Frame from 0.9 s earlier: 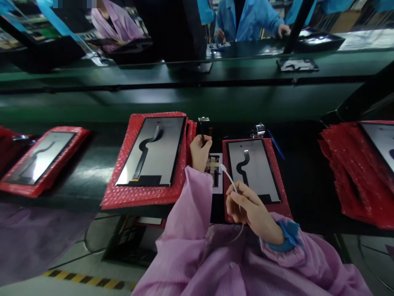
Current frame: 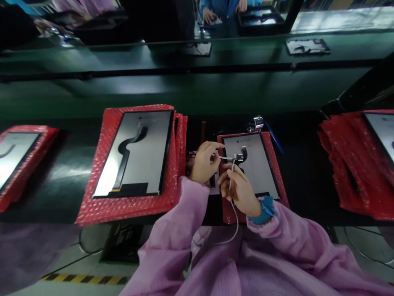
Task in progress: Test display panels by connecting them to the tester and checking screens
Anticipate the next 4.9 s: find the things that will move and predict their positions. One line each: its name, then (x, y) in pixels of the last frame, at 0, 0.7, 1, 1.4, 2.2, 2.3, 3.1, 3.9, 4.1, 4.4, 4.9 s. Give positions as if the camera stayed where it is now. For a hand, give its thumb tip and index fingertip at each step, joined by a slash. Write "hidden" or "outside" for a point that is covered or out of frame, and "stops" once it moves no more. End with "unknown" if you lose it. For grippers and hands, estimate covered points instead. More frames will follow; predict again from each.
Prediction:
white USB cable: (233, 201) (239, 222) (224, 211) (230, 229) (254, 225) (250, 224) (245, 225) (238, 227) stops
short black adapter lead with metal connector: (226, 158) (227, 174) (225, 182) (224, 184) (221, 170) (216, 170) (213, 174) (214, 173) (214, 174) (215, 170) (215, 170)
left hand: (216, 155)/(225, 149) (230, 165)/(226, 165) (227, 159)/(223, 164) (221, 192)/(232, 178) (221, 168)/(226, 165) (218, 168)/(224, 161) (212, 171)/(216, 167) (211, 169)/(212, 169) (211, 168)/(213, 168) (212, 165)/(217, 163) (214, 165)/(210, 171)
right hand: (226, 170)/(224, 168) (217, 181)/(214, 191) (214, 202)/(212, 216) (241, 223)/(221, 228) (236, 191)/(232, 194) (229, 187)/(227, 188) (225, 181)/(221, 182) (219, 180)/(218, 179) stops

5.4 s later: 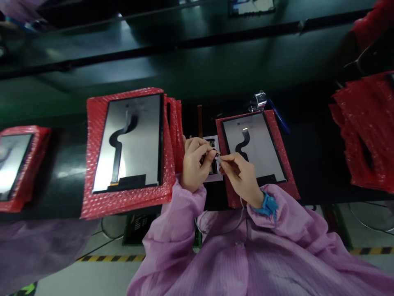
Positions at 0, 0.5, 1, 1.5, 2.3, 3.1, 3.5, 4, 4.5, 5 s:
white USB cable: (242, 211) (239, 184) (226, 199) (220, 200) stops
short black adapter lead with metal connector: (215, 155) (217, 164) (217, 164) (217, 164) hidden hidden hidden hidden hidden hidden
display panel with black flex cable: (253, 149) (253, 149) (253, 149) (253, 149) (228, 172) (251, 153) (249, 153) (254, 153) (251, 152) (250, 152)
orange tester ribbon cable: (200, 121) (200, 121) (200, 121) (200, 121) (200, 121) (203, 117) (204, 123) (217, 127) (226, 148) (227, 148)
left hand: (213, 149)/(213, 156) (217, 185)/(213, 178) (229, 201)/(223, 188) (247, 204)/(244, 184) (228, 185)/(233, 180) (199, 129)/(195, 109) (202, 113)/(203, 106) (216, 123)/(220, 128) (222, 145)/(222, 152) (224, 147)/(222, 155)
right hand: (223, 163)/(219, 161) (276, 171)/(274, 164) (251, 204)/(238, 203) (281, 179)/(281, 164) (254, 206)/(252, 189) (264, 165)/(261, 157) (238, 144)/(236, 147) (236, 147)/(236, 157) stops

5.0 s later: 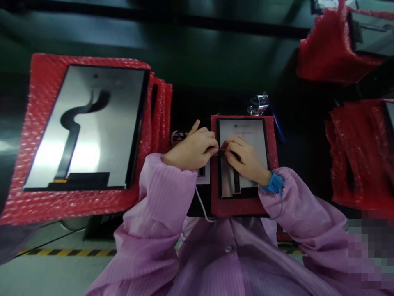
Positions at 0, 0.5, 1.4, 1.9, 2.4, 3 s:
orange tester ribbon cable: (219, 150) (219, 150) hidden hidden (195, 138) (195, 138)
left hand: (215, 149)/(212, 156) (215, 148)/(214, 155) (218, 149)/(218, 153) (220, 149)/(218, 152) (204, 183)/(209, 177) (233, 197)/(229, 181)
right hand: (226, 152)/(226, 158) (226, 151)/(226, 158) (227, 150)/(225, 157) (225, 151)/(224, 157) (266, 166)/(262, 156) (267, 196)/(271, 176)

